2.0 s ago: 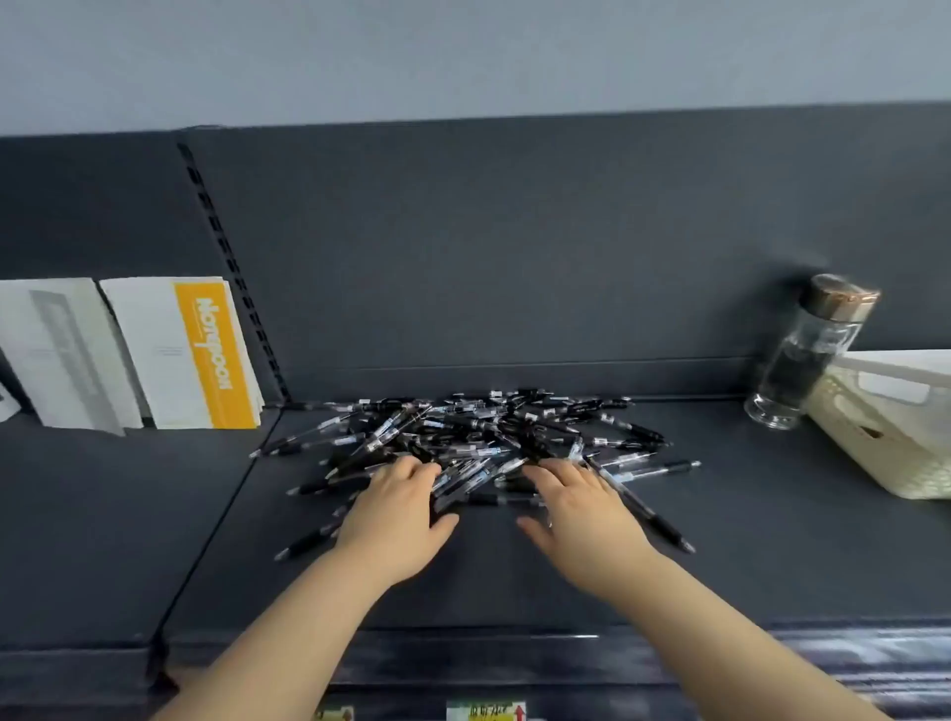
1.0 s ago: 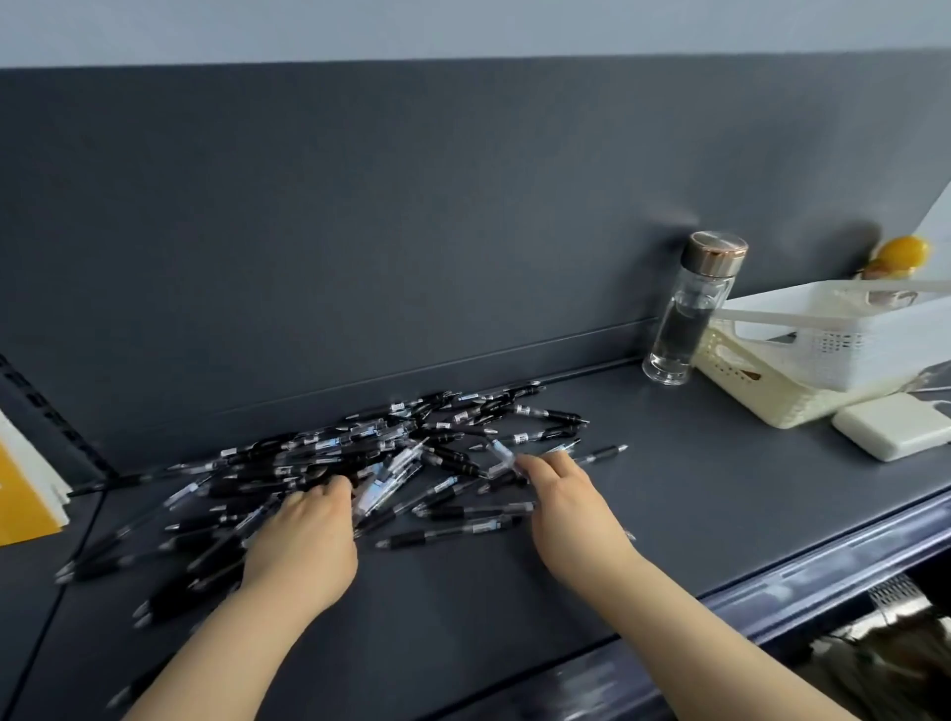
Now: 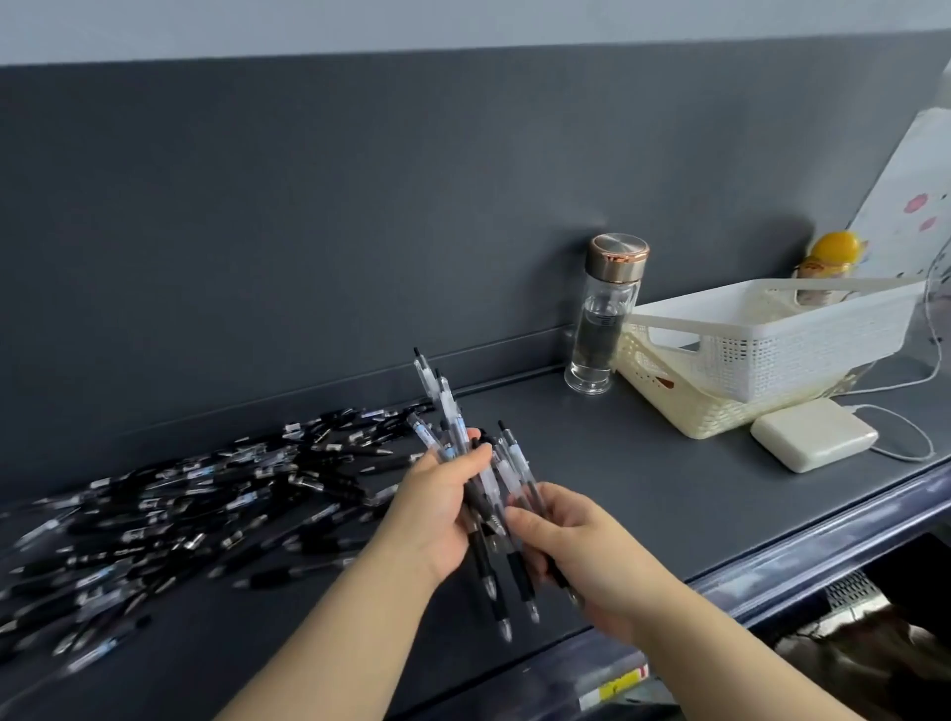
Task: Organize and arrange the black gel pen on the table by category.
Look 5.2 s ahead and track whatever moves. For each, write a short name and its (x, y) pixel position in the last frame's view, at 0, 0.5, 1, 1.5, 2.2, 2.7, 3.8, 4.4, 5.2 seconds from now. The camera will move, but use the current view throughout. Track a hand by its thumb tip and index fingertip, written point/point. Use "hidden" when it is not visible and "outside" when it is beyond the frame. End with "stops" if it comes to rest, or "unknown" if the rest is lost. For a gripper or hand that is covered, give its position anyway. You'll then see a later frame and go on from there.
bunch of clear-barrel gel pens: (468, 491) (517, 468) (526, 475) (542, 489) (554, 483) (571, 478) (596, 479) (628, 455) (638, 451)
small bunch of clear-barrel gel pens: (535, 513) (610, 466) (623, 451) (648, 435) (648, 435) (650, 442) (654, 427) (658, 431) (664, 436)
left hand: (497, 447)/(489, 434) (535, 431)/(537, 421) (543, 443)/(548, 431) (559, 452)/(566, 436) (580, 455)/(588, 437) (594, 446)/(597, 422) (573, 414)/(582, 414) (577, 424)/(587, 417) (661, 445)/(651, 432)
right hand: (502, 516)/(502, 519) (587, 470)/(586, 472) (628, 440)/(627, 438) (592, 452)/(581, 444) (634, 448)/(626, 432) (671, 432)/(657, 429) (592, 475)/(591, 462) (625, 468)/(612, 425) (691, 444)/(668, 417)

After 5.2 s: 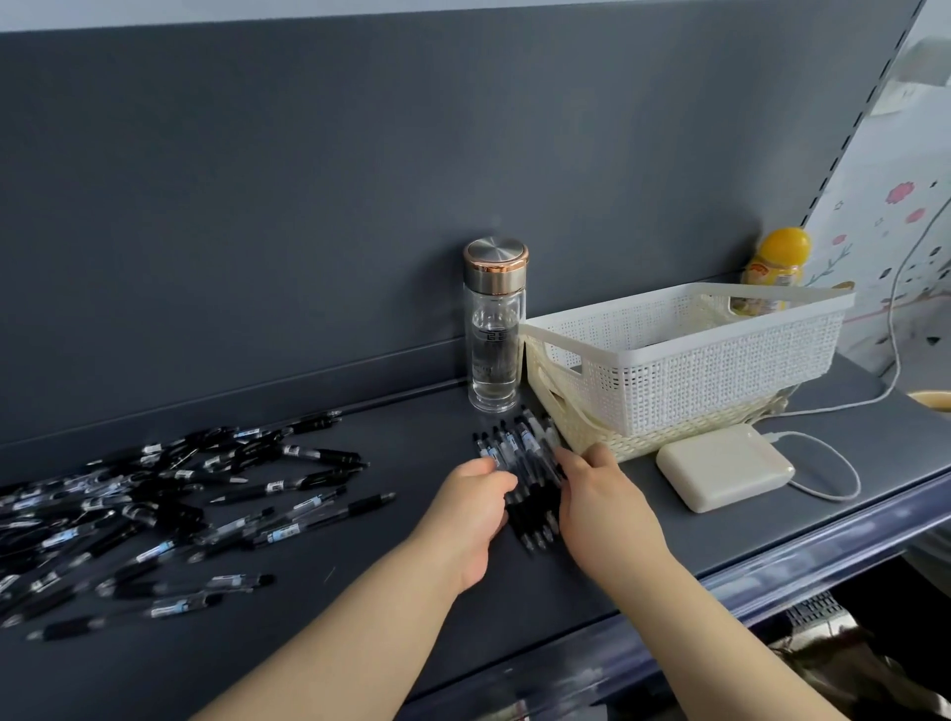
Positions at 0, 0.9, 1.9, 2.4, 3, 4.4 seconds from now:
clear-barrel gel pen with black grip: hidden hidden (292, 519) (233, 510) (271, 572) (280, 658)
bunch of solid black gel pens: hidden hidden (102, 494) (72, 488) (109, 508) (176, 481)
left hand: (524, 484)/(528, 464) (238, 512)/(242, 467) (113, 519)/(121, 476) (69, 492)/(70, 458) (91, 529)/(131, 492) (222, 455)/(230, 476)
right hand: (570, 480)/(554, 446) (339, 518)/(318, 495) (288, 540)/(269, 522) (218, 516)/(225, 502) (244, 541)/(236, 547) (191, 599)/(198, 592)

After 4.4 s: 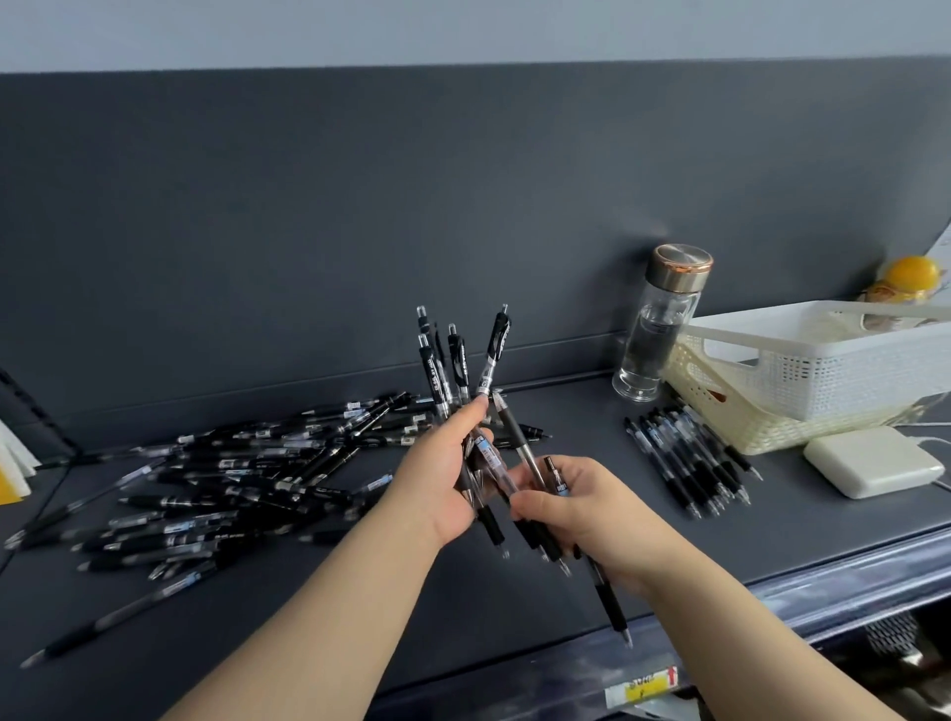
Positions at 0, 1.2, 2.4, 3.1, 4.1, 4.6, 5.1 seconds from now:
clear-barrel gel pen with black grip: (587, 550) (746, 465) (740, 385) (737, 431) hidden hidden hidden
bunch of solid black gel pens: (461, 416) (589, 456) (614, 451) (596, 458) (629, 452) (666, 429) (661, 394)
pair of clear-barrel gel pens: hidden hidden hidden hidden hidden (586, 558) (572, 543)
left hand: (496, 399)/(500, 416) (612, 451)/(608, 448) (634, 440)/(629, 440) (614, 453)/(608, 448) (642, 458)/(643, 467) (607, 459)/(625, 466) (601, 474)/(620, 472)
right hand: (505, 501)/(503, 499) (711, 421)/(710, 434) (702, 395)/(711, 403) (709, 410)/(692, 390) (599, 417)/(601, 441) (617, 388)/(625, 404) (628, 372)/(634, 380)

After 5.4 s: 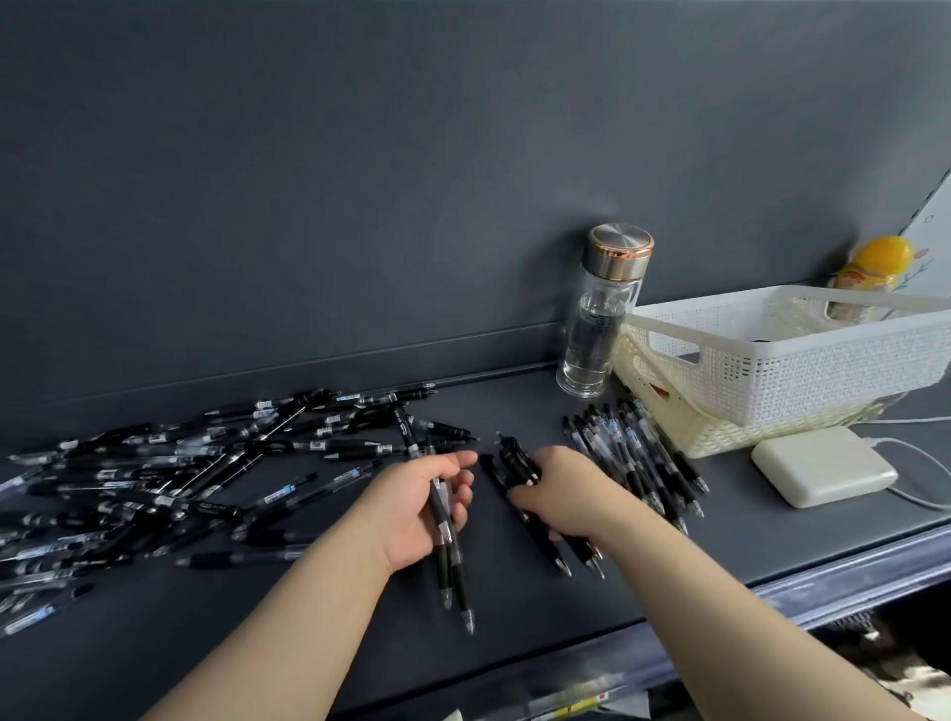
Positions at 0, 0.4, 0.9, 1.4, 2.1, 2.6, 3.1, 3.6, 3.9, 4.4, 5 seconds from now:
bunch of solid black gel pens: (542, 505) (531, 495) (547, 515) (571, 543) (571, 543) (528, 502) (531, 500) (517, 486) (517, 486) (517, 486) (530, 496)
pair of clear-barrel gel pens: (452, 547) (462, 543) (477, 499) (555, 479) (653, 450) (642, 459) (642, 459) hidden hidden hidden hidden
solid black gel pen: (421, 468) (418, 468) (430, 448) (485, 462) (481, 483) (457, 489) (510, 511) hidden hidden hidden hidden
pair of solid black gel pens: hidden hidden hidden hidden (429, 433) (429, 433) (429, 433) (420, 439) (395, 405) (472, 510) (498, 505)
left hand: (462, 476)/(485, 462) (468, 467)/(484, 461) (480, 426)/(502, 417) (532, 457)/(549, 447) (494, 485)/(483, 460) (466, 506)/(446, 445) (498, 501)/(504, 490) (401, 442)/(427, 413) (417, 397)/(412, 392) (486, 470)/(473, 482) (468, 489)/(465, 448)
right hand: (517, 491)/(529, 495) (531, 488)/(545, 485) (471, 528)/(493, 515) (553, 507)/(552, 500) (661, 451)/(658, 440) (509, 535)/(485, 483) (525, 489)/(513, 450) (501, 481)/(498, 446) (503, 477)/(501, 442) (527, 479)/(519, 447) (515, 500)/(517, 460)

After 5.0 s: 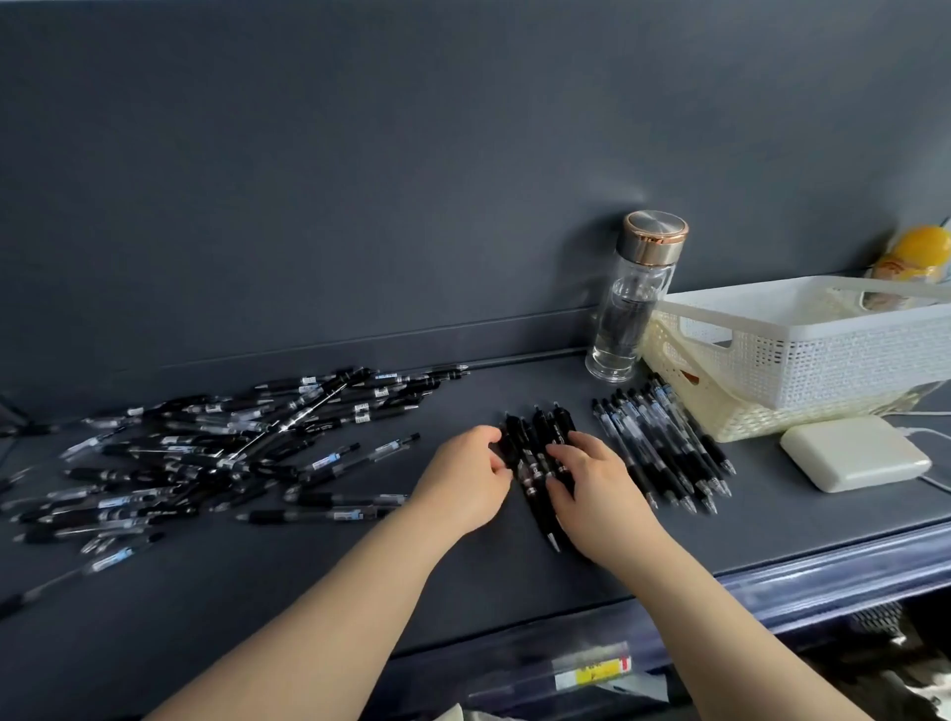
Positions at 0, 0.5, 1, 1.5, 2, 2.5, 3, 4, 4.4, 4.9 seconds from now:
bunch of solid black gel pens: (562, 468) (537, 464) stops
pair of solid black gel pens: (529, 479) (487, 489) stops
handful of clear-barrel gel pens: (330, 483) (339, 492) (334, 480) (349, 462) (356, 465) (434, 491) (573, 470) (651, 441) (667, 441) (667, 441)
left hand: (502, 462)/(498, 424) (286, 469)/(306, 433) (274, 445)/(283, 425) (338, 487)/(322, 441) (356, 467)/(370, 459) (458, 470)/(469, 464) (572, 409)/(601, 429) (593, 477)/(584, 428) (572, 470)/(559, 420) (344, 436)/(334, 383)
right hand: (546, 473)/(547, 438) (361, 523)/(353, 488) (367, 473)/(372, 462) (356, 482)/(341, 471) (365, 455)/(375, 451) (535, 394)/(522, 401) (556, 480)/(550, 467) (667, 412)/(655, 408) (591, 419)/(576, 413) (488, 448)/(493, 425)

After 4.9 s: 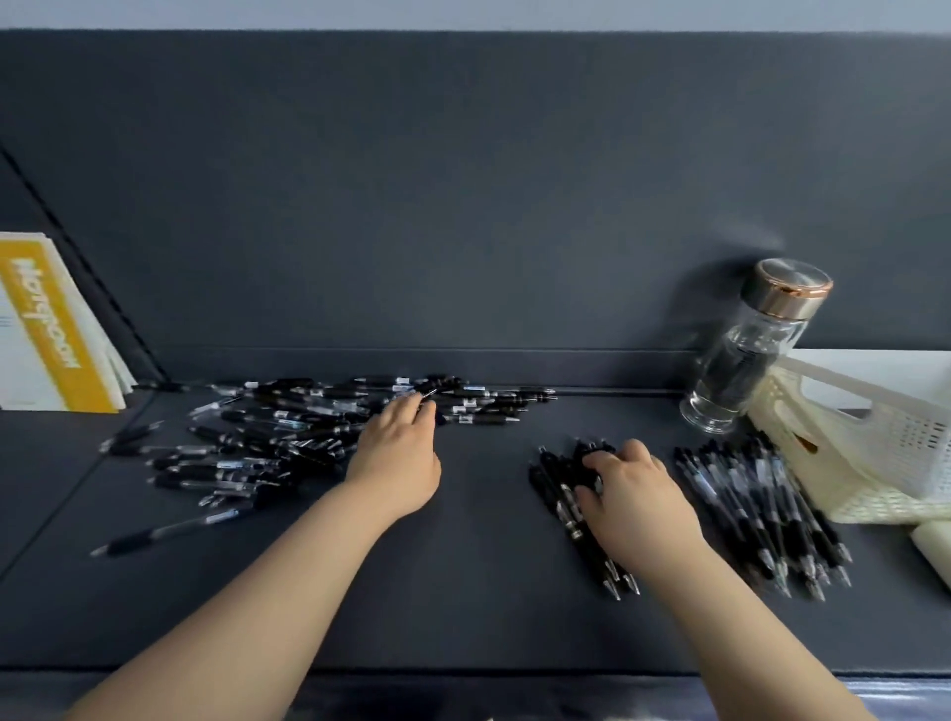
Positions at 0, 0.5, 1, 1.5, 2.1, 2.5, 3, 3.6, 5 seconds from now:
handful of solid black gel pens: (475, 404) (488, 400) (493, 410) (503, 471) (477, 480) (488, 484) (520, 480) (611, 493) (520, 488)
clear-barrel gel pen with black grip: hidden hidden hidden (533, 440) (634, 433) (593, 487) (671, 458) (737, 487) hidden
left hand: (435, 441)/(430, 388) (471, 418)/(479, 390) (464, 412)/(480, 391) (541, 477)/(544, 473) (514, 470)/(522, 460) (522, 472)/(528, 464) (555, 474)/(564, 466) (656, 490)/(669, 485) (556, 460)/(556, 460)
right hand: (577, 479)/(582, 457) (529, 480)/(531, 457) (553, 483)/(553, 467) (565, 430)/(549, 418) (629, 437)/(629, 426) (594, 517)/(572, 491) (690, 499)/(667, 466) (717, 479)/(699, 479) (535, 498)/(539, 483)

